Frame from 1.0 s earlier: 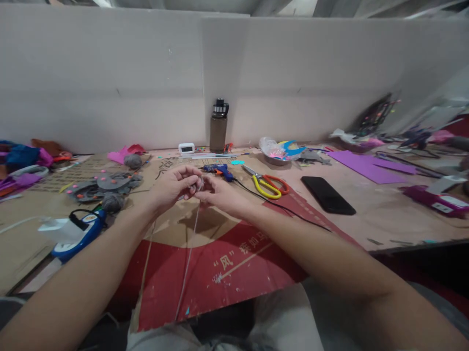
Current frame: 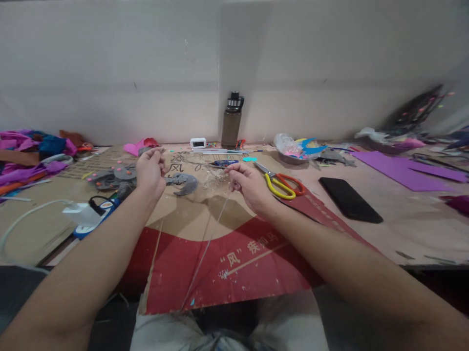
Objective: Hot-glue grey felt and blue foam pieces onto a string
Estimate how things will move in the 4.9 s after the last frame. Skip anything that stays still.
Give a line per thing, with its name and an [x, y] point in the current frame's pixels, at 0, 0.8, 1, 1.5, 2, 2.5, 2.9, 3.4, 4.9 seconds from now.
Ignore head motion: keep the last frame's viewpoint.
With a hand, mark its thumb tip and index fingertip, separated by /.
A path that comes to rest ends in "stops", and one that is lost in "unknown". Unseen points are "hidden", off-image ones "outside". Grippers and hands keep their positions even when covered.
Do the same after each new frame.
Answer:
grey string: [217, 219] [217, 218] [193, 232] [192, 238] [193, 239] [190, 235] [198, 223] [227, 225] [224, 229]
left hand: [163, 151]/[160, 150] [201, 177]/[201, 184] [186, 189]/[188, 188] [185, 200]/[187, 204] [185, 200]/[190, 200] [187, 162]/[187, 167] [205, 170]/[208, 168] [197, 173]/[195, 179] [199, 173]/[198, 177]
right hand: [230, 173]/[228, 172] [225, 177]/[221, 179] [210, 181]/[207, 182] [196, 181]/[195, 183] [203, 173]/[200, 170] [197, 204]/[196, 207] [203, 183]/[207, 172] [229, 166]/[225, 171] [212, 180]/[210, 190]

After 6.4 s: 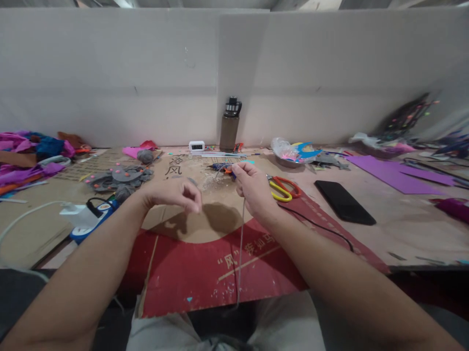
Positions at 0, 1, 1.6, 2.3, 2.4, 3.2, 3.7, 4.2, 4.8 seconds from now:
grey string: [243, 224] [238, 237] [235, 237] [217, 235] [216, 234] [218, 241] [219, 241] [218, 240] [218, 235]
small blue foam piece: hidden hidden hidden hidden hidden [252, 204] [246, 206] [222, 189] [215, 181]
grey felt crescent: [191, 182] hidden hidden hidden hidden [175, 183] stops
left hand: [198, 213]/[197, 212] [210, 173]/[215, 181] [209, 170]/[210, 178] [209, 173]/[206, 180] [207, 174]/[206, 179] [214, 186]/[212, 189] [216, 179]/[214, 193] [220, 198]/[225, 185] [218, 183]/[212, 190]
right hand: [232, 164]/[229, 171] [212, 191]/[211, 197] [212, 185]/[214, 192] [223, 175]/[225, 191] [214, 190]/[228, 209] [238, 189]/[237, 190] [255, 207]/[252, 206] [224, 188]/[228, 184] [219, 177]/[223, 180]

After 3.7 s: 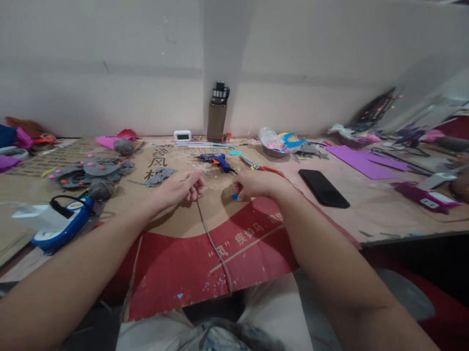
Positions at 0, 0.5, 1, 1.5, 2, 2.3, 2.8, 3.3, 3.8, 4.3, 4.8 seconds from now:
grey string: [208, 234] [208, 233] [207, 228] [208, 224] [213, 225] [211, 225] [211, 225] [225, 225] [217, 223] [207, 226] [207, 225]
small blue foam piece: [235, 197] [211, 180] [203, 173] [196, 165] [195, 170] [199, 168] [196, 169] [193, 165] [201, 168] [199, 167] [204, 169]
left hand: [203, 171]/[202, 186] [209, 190]/[214, 176] [206, 175]/[200, 183] [199, 166]/[194, 175] [202, 172]/[199, 175] [201, 171]/[198, 176] [201, 173]/[199, 175] [198, 166]/[193, 169] [202, 170]/[201, 176] stops
right hand: [244, 198]/[241, 196] [212, 180]/[216, 175] [207, 168]/[211, 172] [205, 172]/[207, 169] [197, 176]/[198, 177] [202, 175]/[203, 178] [196, 176]/[198, 174] [210, 167]/[214, 170] [200, 177]/[206, 173] [206, 169]/[208, 170] [206, 168]/[210, 173]

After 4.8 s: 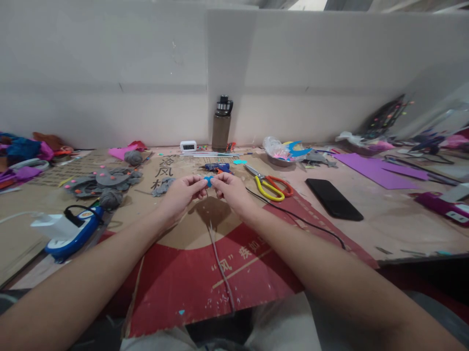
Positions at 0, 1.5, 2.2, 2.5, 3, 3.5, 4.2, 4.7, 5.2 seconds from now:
blue hot glue gun: [219, 168] [228, 164] [216, 169] [215, 170] [215, 171] [216, 170] [222, 167] [220, 180] [218, 179]
small blue foam piece: [209, 180] [193, 178] [190, 175] [191, 176] [192, 176] [193, 176] [194, 176] [207, 182] [207, 188]
left hand: [210, 182]/[209, 186] [194, 176]/[192, 182] [192, 175]/[188, 180] [191, 176]/[189, 179] [193, 176]/[190, 180] [193, 177]/[191, 180] [194, 177]/[191, 180] [206, 183]/[205, 184] [207, 190]/[208, 191]
right hand: [211, 179]/[215, 184] [226, 175]/[227, 171] [218, 181]/[222, 177] [218, 183]/[220, 177] [217, 183]/[219, 177] [218, 182]/[219, 175] [222, 179]/[224, 173] [221, 173]/[221, 174] [213, 173]/[207, 177]

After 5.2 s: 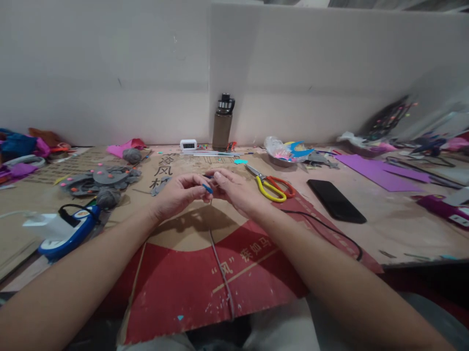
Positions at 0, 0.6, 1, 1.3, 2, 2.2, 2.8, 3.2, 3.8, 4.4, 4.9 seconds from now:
grey string: [213, 239] [232, 239] [227, 239] [229, 240] [239, 241] stops
small blue foam piece: [207, 188] [204, 177] [207, 179] [207, 178] [204, 181] [207, 181] stops
left hand: [207, 190]/[209, 190] [203, 178]/[203, 180] [206, 180]/[205, 181] [207, 179]/[205, 181] [207, 181]/[201, 181] [208, 182]/[204, 182] [213, 184]/[209, 184] [214, 184]/[211, 185] [213, 184]/[210, 187] stops
right hand: [213, 173]/[207, 176] [207, 181]/[212, 180] [210, 182]/[217, 185] [211, 184]/[215, 186] [216, 180]/[216, 182] [216, 181]/[216, 182] [216, 181]/[217, 182] [217, 182]/[217, 183] stops

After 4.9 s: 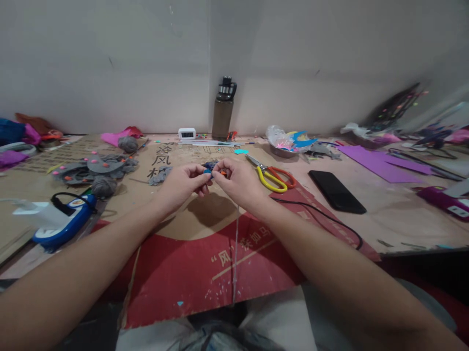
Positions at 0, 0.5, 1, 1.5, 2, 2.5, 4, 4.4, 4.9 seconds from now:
right hand: [216, 173]/[215, 175] [216, 169]/[216, 175] [216, 166]/[222, 179] [216, 164]/[225, 180] [214, 163]/[221, 178] [215, 168]/[217, 171] [211, 168]/[216, 174] [213, 167]/[218, 174] [211, 170]/[213, 175]

